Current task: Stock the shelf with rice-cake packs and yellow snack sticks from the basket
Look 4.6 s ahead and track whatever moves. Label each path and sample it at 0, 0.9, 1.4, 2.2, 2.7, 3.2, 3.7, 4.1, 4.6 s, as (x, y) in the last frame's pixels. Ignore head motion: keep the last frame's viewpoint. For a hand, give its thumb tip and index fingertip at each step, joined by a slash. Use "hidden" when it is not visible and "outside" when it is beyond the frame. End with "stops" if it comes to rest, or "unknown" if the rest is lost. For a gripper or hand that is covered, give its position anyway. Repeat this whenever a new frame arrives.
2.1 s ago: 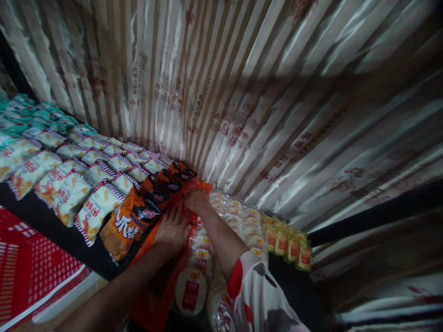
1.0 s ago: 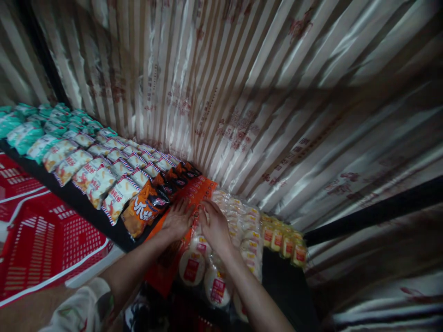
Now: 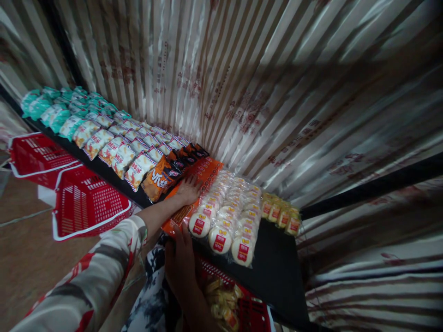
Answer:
left hand: (202, 190)/(201, 182) (201, 190)/(201, 182) (201, 190)/(201, 181) (201, 190)/(202, 182) (193, 186)/(198, 179) (188, 191)/(193, 185) (189, 206)/(190, 195) (189, 206)/(190, 195) (190, 208)/(190, 199)
right hand: (172, 245)/(173, 226) (166, 243)/(171, 225) (169, 242)/(174, 224) (171, 244)/(174, 227) (169, 247)/(170, 228) (173, 249)/(170, 232) (174, 252)/(170, 237) (177, 257)/(172, 244) (200, 283)/(194, 268)

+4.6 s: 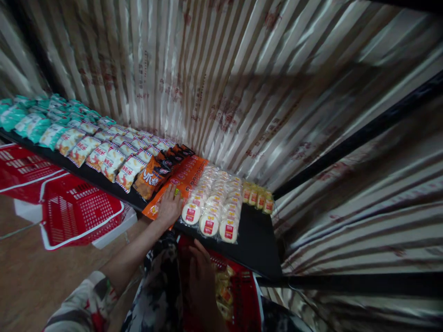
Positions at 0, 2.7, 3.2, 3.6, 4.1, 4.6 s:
yellow snack stick packet: hidden hidden hidden (229, 276) (239, 283) (249, 282)
left hand: (182, 200)/(181, 193) (215, 287)/(217, 272) (220, 303)/(222, 281) (224, 320)/(232, 296) (227, 324)/(240, 311) (234, 309)/(244, 291)
right hand: (196, 259)/(189, 250) (215, 270)/(210, 273) unknown

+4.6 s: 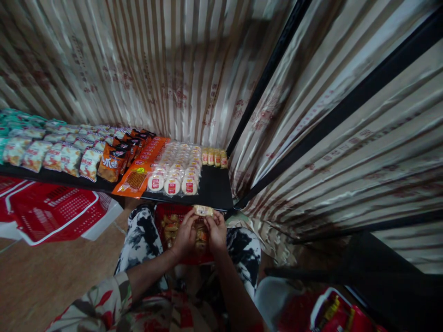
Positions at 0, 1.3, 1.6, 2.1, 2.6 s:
yellow snack stick packet: (204, 211) (205, 207) (210, 203) (209, 195) (213, 189)
left hand: (193, 230)/(200, 218) (203, 195)/(198, 194) (206, 198)/(204, 197) (207, 200)/(203, 199) (212, 195)/(208, 194)
right hand: (207, 215)/(212, 212) (213, 218)/(208, 217) (219, 206)/(218, 204) (222, 190)/(219, 190) (215, 193)/(216, 190)

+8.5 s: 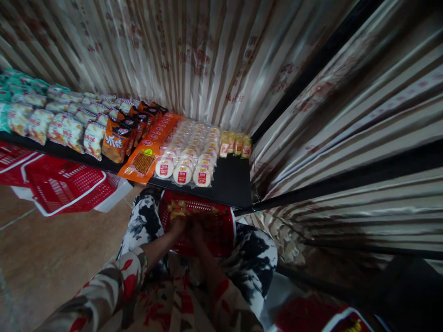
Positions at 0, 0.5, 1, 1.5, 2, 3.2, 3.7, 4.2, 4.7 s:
yellow snack stick packet: hidden hidden hidden hidden (206, 212) (233, 185) (234, 175) (237, 161) (238, 151)

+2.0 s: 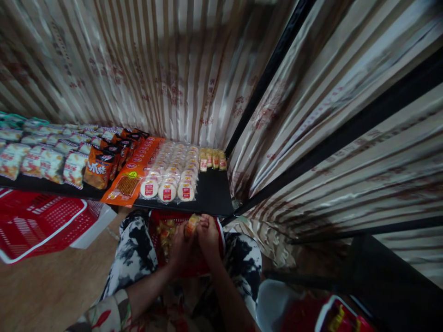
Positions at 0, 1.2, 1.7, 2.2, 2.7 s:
yellow snack stick packet: (192, 224) (214, 195) (214, 185) (215, 173) (215, 164)
left hand: (192, 231)/(189, 222) (209, 199)/(211, 194) (212, 188)/(214, 186) (212, 176)/(213, 175) (210, 169)/(210, 166)
right hand: (199, 223)/(201, 216) (212, 201)/(218, 191) (214, 192)/(215, 184) (215, 178)/(218, 174) (214, 171)/(219, 167)

